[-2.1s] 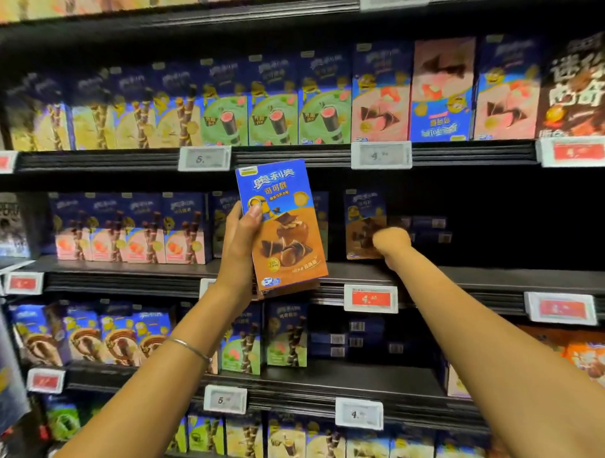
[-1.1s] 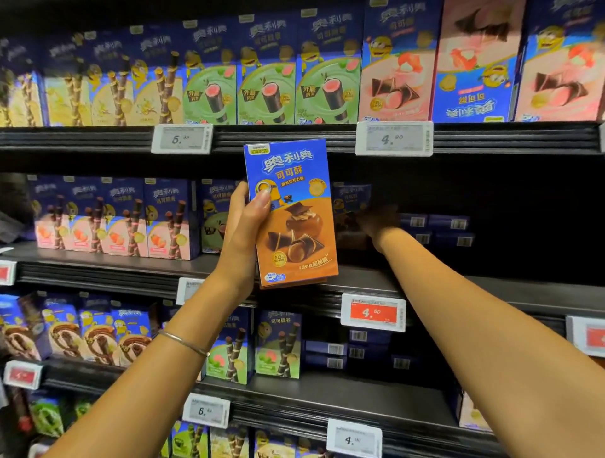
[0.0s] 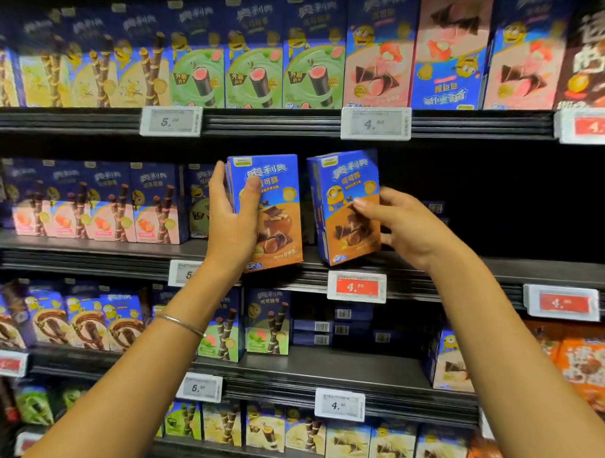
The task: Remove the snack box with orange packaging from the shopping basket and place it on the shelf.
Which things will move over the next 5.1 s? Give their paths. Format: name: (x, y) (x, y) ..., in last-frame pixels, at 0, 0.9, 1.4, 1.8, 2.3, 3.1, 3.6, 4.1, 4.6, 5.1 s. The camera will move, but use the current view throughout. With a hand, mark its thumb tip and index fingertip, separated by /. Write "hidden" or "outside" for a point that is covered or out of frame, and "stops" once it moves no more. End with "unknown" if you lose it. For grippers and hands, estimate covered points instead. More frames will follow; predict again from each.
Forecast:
blue and orange Oreo snack box: (346, 207) (390, 202) (380, 202) (372, 203) (389, 196) (389, 196) (389, 196) hidden hidden hidden
blue and orange Oreo snack box: (268, 212) (292, 209) (294, 208) (294, 208) (294, 208) (315, 204) (398, 193) (416, 199) (412, 203) (408, 204)
blue and orange Oreo snack box: hidden hidden hidden hidden hidden (270, 208) (303, 201) (325, 201) (329, 204) (329, 210)
left hand: (253, 177)/(227, 164) (273, 177)/(267, 174) (276, 175)/(275, 180) (274, 174)/(275, 181) (275, 174)/(275, 180) (270, 180)/(265, 179) (289, 177)/(283, 185) (309, 175)/(305, 183) (313, 178)/(308, 186) (317, 182)/(309, 189)
right hand: (352, 203)/(348, 198) (382, 200)/(388, 200) (380, 198)/(379, 203) (370, 196)/(372, 200) (363, 174)/(365, 176) (325, 198)/(333, 191) (406, 198)/(407, 193) (411, 199)/(420, 192) (415, 200)/(420, 198) (416, 194)/(423, 194)

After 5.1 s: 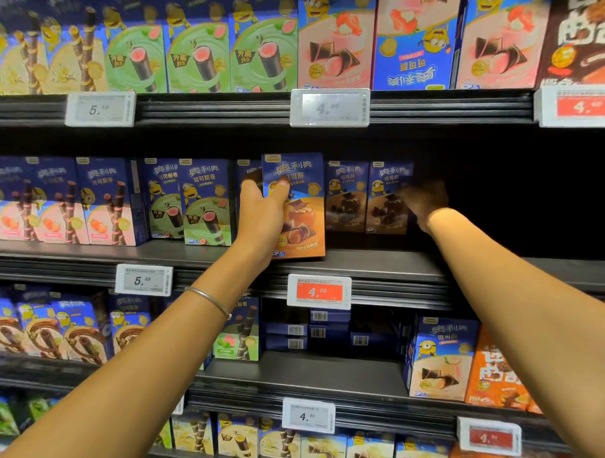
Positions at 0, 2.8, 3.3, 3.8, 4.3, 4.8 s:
blue and orange Oreo snack box: (295, 206) (307, 199) (309, 198) (312, 212) hidden hidden
left hand: (279, 176)/(271, 183) (340, 183)/(330, 165) (351, 177)/(332, 161) (331, 174)/(324, 172) outside/(237, 436) outside
right hand: (396, 187)/(405, 187) (379, 192)/(399, 183) (380, 193)/(403, 183) (389, 185)/(401, 187) (345, 446)/(337, 434) outside

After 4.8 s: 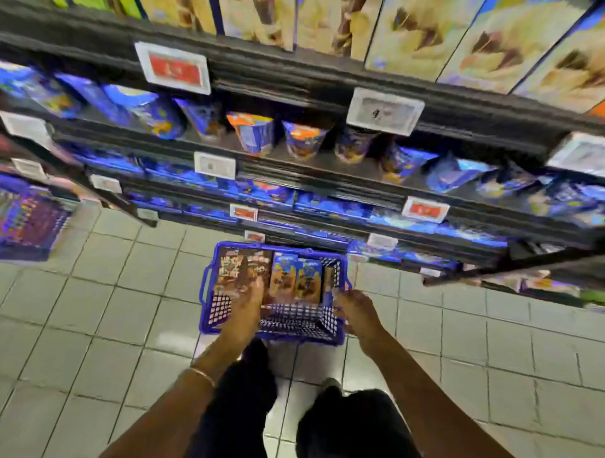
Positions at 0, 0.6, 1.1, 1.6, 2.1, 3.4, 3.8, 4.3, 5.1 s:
blue and orange Oreo snack box: hidden hidden hidden hidden hidden (284, 295) (282, 292) (320, 281) (299, 275)
blue and orange Oreo snack box: hidden hidden hidden (308, 293) (308, 282) (291, 265) (291, 265) (281, 260) hidden
blue and orange Oreo snack box: (308, 280) (308, 280) (316, 281) (289, 271) (290, 265) hidden hidden hidden hidden
left hand: (259, 275)/(273, 279) (267, 262)/(284, 274) (281, 262)/(291, 274) (287, 260)/(294, 266) (287, 255)/(292, 259) (286, 255)/(296, 257) (286, 255)/(296, 256) (276, 248)/(284, 249) (291, 261)/(282, 248)
right hand: (331, 289)/(330, 303) (309, 278)/(310, 280) (320, 279)/(319, 282) (316, 274)/(318, 281) (307, 285)/(314, 280) (316, 266)/(309, 267) (281, 286)/(288, 286) (329, 281)/(327, 285) (304, 274)/(302, 266)

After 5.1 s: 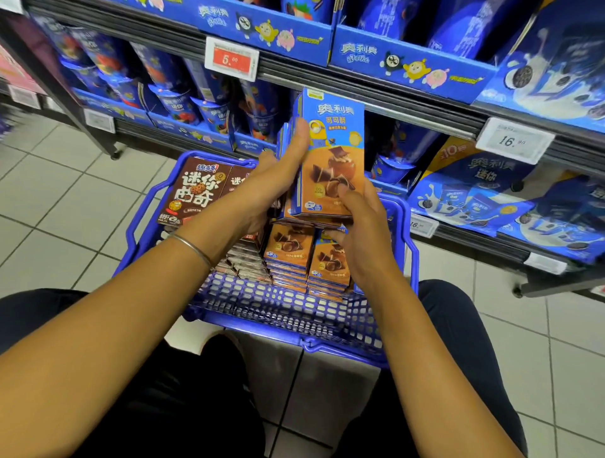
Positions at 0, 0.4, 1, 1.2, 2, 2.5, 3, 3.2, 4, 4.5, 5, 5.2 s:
blue and orange Oreo snack box: (364, 253) (364, 253) (370, 255) (375, 243) (314, 18) hidden hidden hidden hidden hidden hidden hidden
blue and orange Oreo snack box: (332, 154) (328, 159) (330, 172) (324, 162) (289, 124) outside hidden hidden hidden hidden hidden hidden
left hand: (316, 115)/(296, 153) (327, 155)/(293, 159) (331, 165)/(287, 160) (321, 157)/(282, 161) (292, 114)/(283, 130) outside/(252, 4) unknown
right hand: (337, 186)/(334, 170) (351, 261)/(335, 271) (365, 258)/(341, 264) (382, 251)/(356, 251) (381, 125)/(352, 148) outside unknown

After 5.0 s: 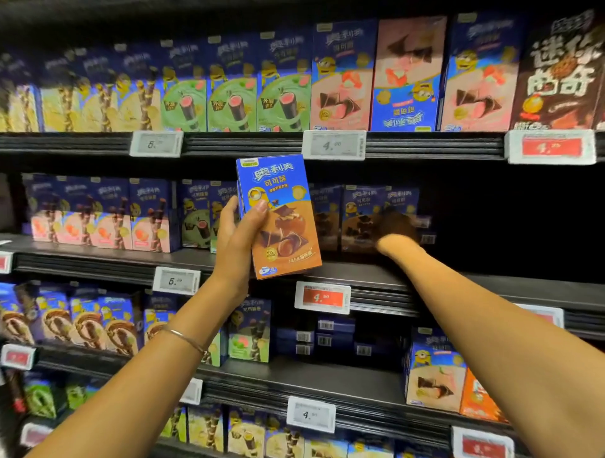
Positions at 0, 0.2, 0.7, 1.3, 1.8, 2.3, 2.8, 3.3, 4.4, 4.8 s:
blue and orange Oreo snack box: (280, 216) (281, 217) (278, 221) (384, 213) (397, 219) (405, 223) (410, 222) stops
blue and orange Oreo snack box: hidden hidden hidden (272, 218) (298, 219) (303, 220) (306, 220) (317, 229) (321, 220) (324, 221)
blue and orange Oreo snack box: hidden hidden hidden hidden hidden hidden hidden hidden (260, 218) (280, 215)
left hand: (268, 204)/(259, 199) (266, 206)/(257, 199) (267, 200)/(253, 198) (250, 195)/(252, 201) (277, 196)/(274, 207) (285, 198)/(280, 207) (288, 198)/(280, 206) (279, 194)/(291, 206) (239, 200)/(236, 202) (259, 197)/(259, 199)
right hand: (376, 221)/(385, 218) (369, 218)/(383, 216) (287, 210)/(299, 200) (388, 212)/(389, 215) unknown

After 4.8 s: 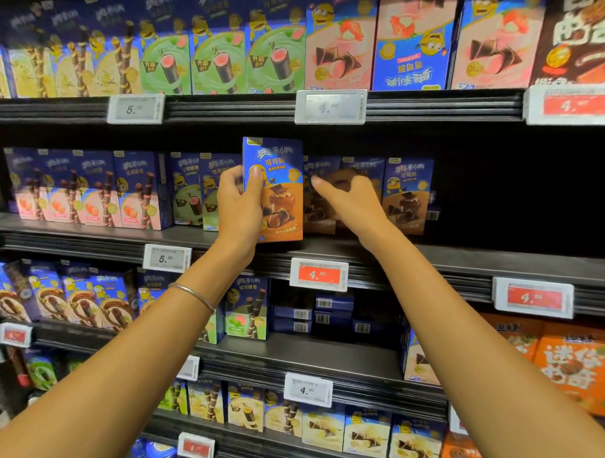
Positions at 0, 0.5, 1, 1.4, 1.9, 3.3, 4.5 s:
blue and orange Oreo snack box: (274, 189) (376, 185) (365, 197) (363, 196) (363, 196) hidden hidden
left hand: (251, 168)/(251, 171) (345, 184)/(328, 169) (360, 200)/(348, 166) (367, 207)/(354, 151) (358, 209)/(349, 158) outside outside
right hand: (314, 178)/(330, 184) (384, 199)/(391, 198) (384, 210)/(386, 207) (409, 196)/(430, 183) (388, 204)/(395, 198) outside outside

